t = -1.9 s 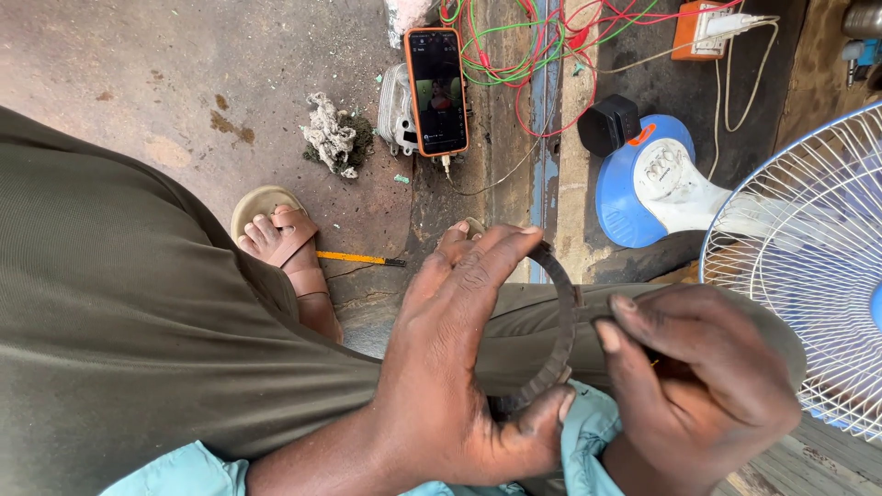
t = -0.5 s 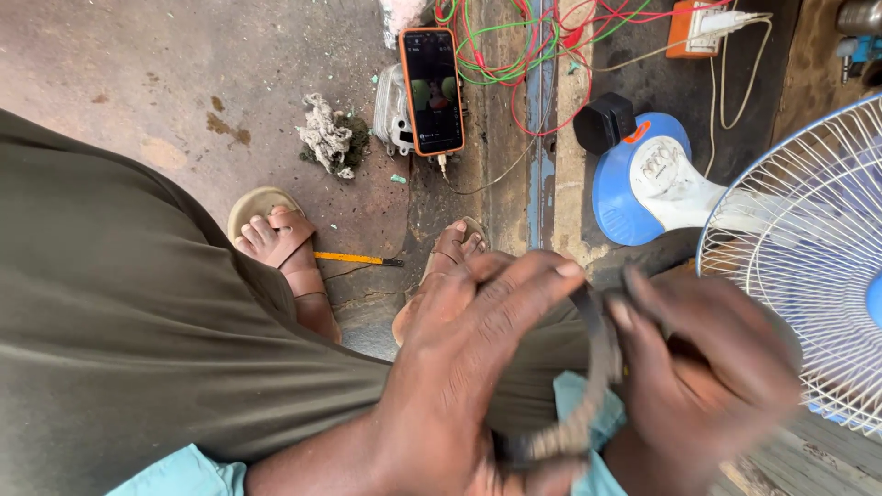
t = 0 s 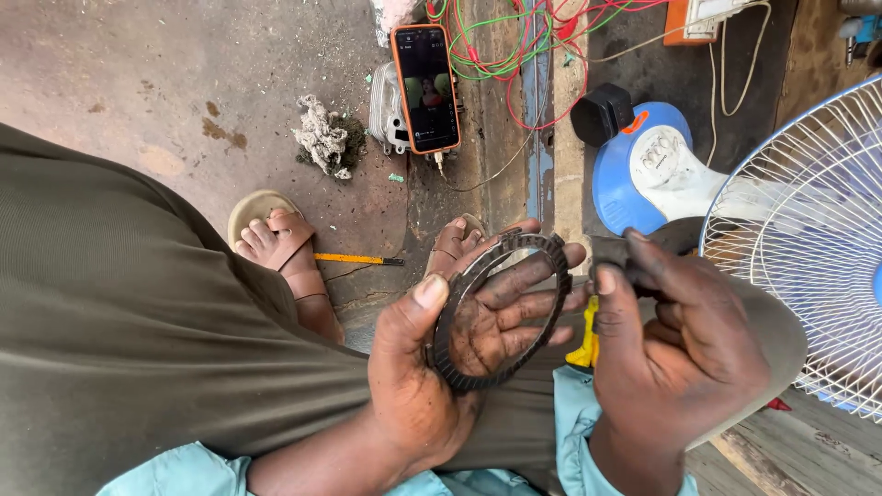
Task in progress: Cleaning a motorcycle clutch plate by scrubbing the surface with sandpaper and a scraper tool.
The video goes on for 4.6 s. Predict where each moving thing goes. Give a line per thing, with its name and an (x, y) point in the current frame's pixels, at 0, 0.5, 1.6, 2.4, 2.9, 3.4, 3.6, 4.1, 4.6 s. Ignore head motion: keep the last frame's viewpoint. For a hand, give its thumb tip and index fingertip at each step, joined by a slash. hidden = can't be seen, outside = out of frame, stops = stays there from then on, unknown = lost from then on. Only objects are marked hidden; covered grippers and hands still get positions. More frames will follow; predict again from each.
small piece of dark sandpaper: (613, 260) (764, 271) (516, 262) (480, 288) (468, 295) (469, 291) (463, 305) (459, 310) (454, 308)
yellow utility knife: (588, 331) (658, 339) (567, 345) hidden hidden hidden hidden hidden hidden
left hand: (427, 278)/(529, 225) (405, 278)/(539, 227) (425, 281)/(517, 229) (419, 274)/(518, 231) (418, 277)/(505, 223) (418, 272)/(504, 230) (418, 275)/(515, 235) (415, 275)/(505, 221) (421, 271)/(518, 225)
right hand: (608, 264)/(645, 238) (790, 263)/(825, 239) (521, 293)/(540, 249) (491, 313)/(503, 273) (486, 324)/(488, 287) (486, 317)/(491, 281) (491, 326)/(493, 289) (479, 335)/(483, 300) (477, 334)/(482, 296)

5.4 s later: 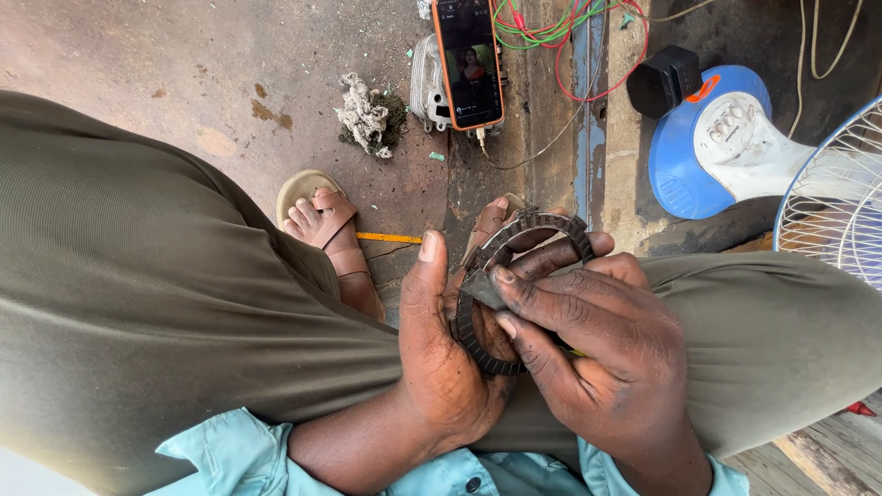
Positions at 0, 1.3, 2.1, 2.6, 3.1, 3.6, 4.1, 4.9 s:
black ring-shaped clutch plate: (521, 292) (534, 290) (563, 302) (553, 302) (541, 300) (536, 298) (533, 296) (520, 293)
small piece of dark sandpaper: (482, 288) (616, 230) (666, 223) (580, 255) (544, 259) (538, 260) (546, 258) (533, 256)
yellow utility knife: hidden (602, 354) (620, 360) (584, 378) (577, 388) (570, 397) (564, 407) (547, 409)
left hand: (418, 238)/(528, 199) (463, 254)/(557, 203) (511, 287)/(524, 188) (498, 255)/(565, 205) (486, 261)/(576, 205) (475, 260)/(568, 206) (468, 259)/(561, 201) (462, 261)/(545, 203)
right hand: (506, 320)/(508, 276) (609, 261)/(645, 214) (649, 255)/(688, 210) (579, 269)/(607, 223) (556, 280)/(575, 232) (555, 279)/(568, 232) (552, 277)/(567, 231) (537, 280)/(548, 235)

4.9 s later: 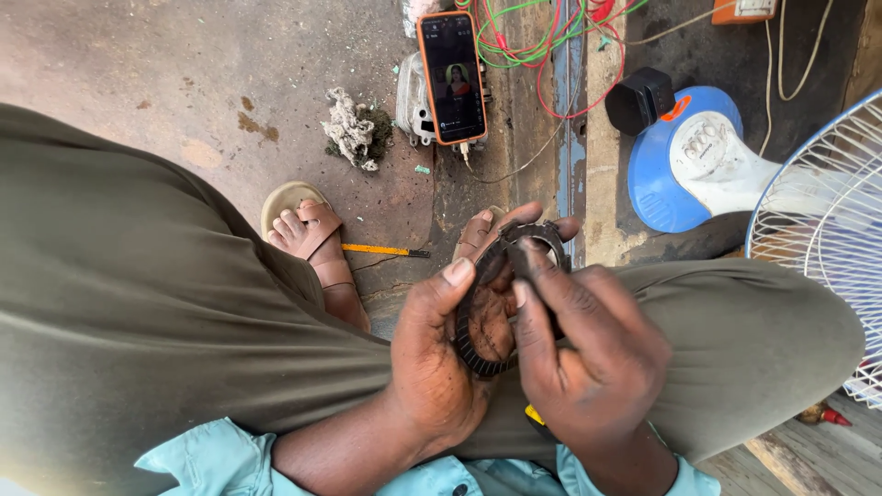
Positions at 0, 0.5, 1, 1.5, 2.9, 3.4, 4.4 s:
black ring-shaped clutch plate: (509, 298) (506, 305) (498, 298) (491, 292) (497, 290) stops
small piece of dark sandpaper: (521, 262) (543, 245) (534, 244) (518, 246) (515, 272) (526, 275) (519, 265)
yellow utility knife: (535, 411) (540, 351) (535, 357) (535, 348) (541, 366) (545, 372) (537, 421)
left hand: (454, 266)/(533, 211) (465, 266)/(477, 204) (460, 261)/(472, 199) (433, 253)/(470, 195) (447, 271)/(529, 202) (451, 281)/(537, 207) (456, 280)/(537, 212)
right hand: (525, 285)/(536, 241) (535, 273)/(559, 225) (526, 268)/(553, 213) (510, 270)/(528, 219) (508, 300)/(525, 250) (520, 309)/(544, 256) (513, 299)/(533, 249)

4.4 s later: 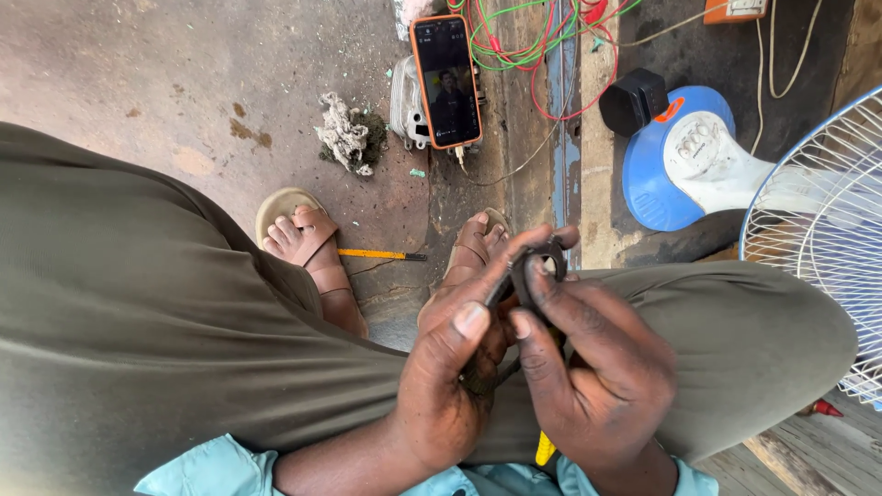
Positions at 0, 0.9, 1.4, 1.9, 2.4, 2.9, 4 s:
small piece of dark sandpaper: (525, 285) (512, 284) (528, 263) (532, 256) (527, 268) (547, 284) (509, 294)
yellow utility knife: (546, 441) (535, 454) (541, 442) (552, 439) (558, 388) (562, 343) hidden
left hand: (469, 309)/(543, 234) (469, 320)/(529, 227) (463, 313)/(520, 224) (469, 302)/(524, 220) (462, 305)/(533, 223) (472, 317)/(540, 229) (462, 315)/(545, 240)
right hand: (520, 319)/(539, 270) (516, 317)/(534, 268) (521, 299)/(536, 249) (519, 294)/(537, 241) (518, 298)/(543, 250) (527, 302)/(590, 254) (516, 320)/(533, 311)

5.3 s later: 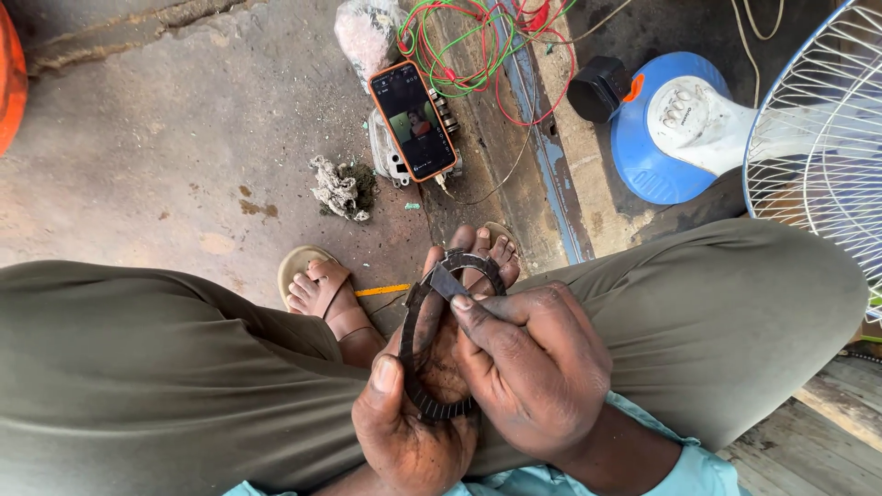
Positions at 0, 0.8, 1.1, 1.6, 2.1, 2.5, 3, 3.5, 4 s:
black ring-shaped clutch plate: (452, 335) (451, 341) (446, 337) (443, 335) (440, 332) (440, 329) (462, 340) (468, 335) (470, 332)
small piece of dark sandpaper: (448, 285) (445, 295) (454, 285) (521, 282) (511, 253) (516, 250) (464, 314) (471, 296) (471, 285)
yellow utility knife: hidden hidden hidden (542, 320) (567, 308) (565, 303) (526, 325) (488, 346) (515, 334)
left hand: (381, 365)/(448, 262) (372, 376)/(443, 272) (375, 366)/(444, 250) (359, 384)/(411, 244) (344, 367)/(409, 239) (339, 349)/(412, 235) (386, 351)/(462, 249) (415, 337)/(490, 253) (414, 332)/(486, 254)
right hand: (458, 314)/(463, 306) (459, 329)/(462, 313) (455, 326)/(461, 307) (513, 282)/(527, 269) (521, 274)/(529, 233) (520, 264)/(526, 223) (488, 332)/(484, 295) (490, 316)/(497, 268) (483, 308)/(488, 268)

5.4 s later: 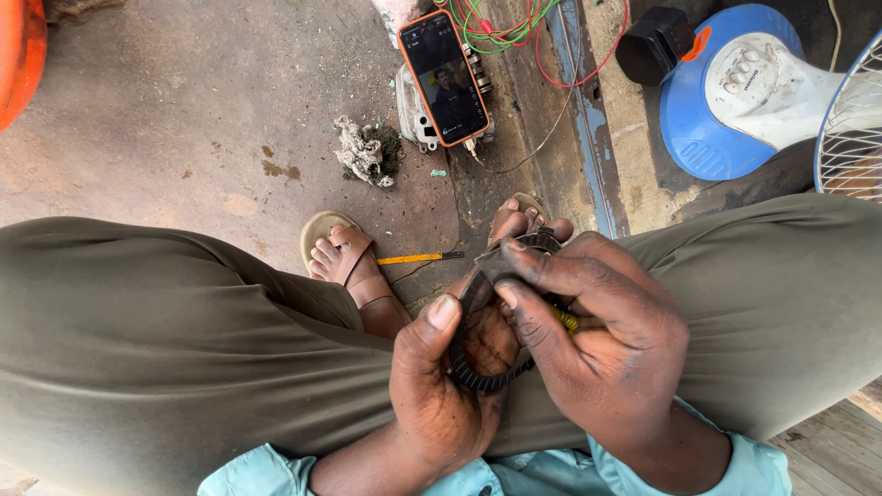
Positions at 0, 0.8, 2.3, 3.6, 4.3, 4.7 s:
small piece of dark sandpaper: (496, 265) (488, 264) (482, 264) (478, 291) (484, 270) (493, 265)
yellow utility knife: (565, 320) (560, 316) (548, 303) hidden hidden hidden
left hand: (441, 305)/(518, 228) (438, 296)/(516, 231) (430, 298)/(508, 225) (424, 307)/(500, 215) (424, 306)/(503, 215) (437, 312)/(511, 217)
right hand: (508, 290)/(517, 247) (499, 287)/(508, 249) (494, 279)/(500, 239) (488, 303)/(506, 286) (499, 281)/(517, 267) (507, 284)/(522, 266)

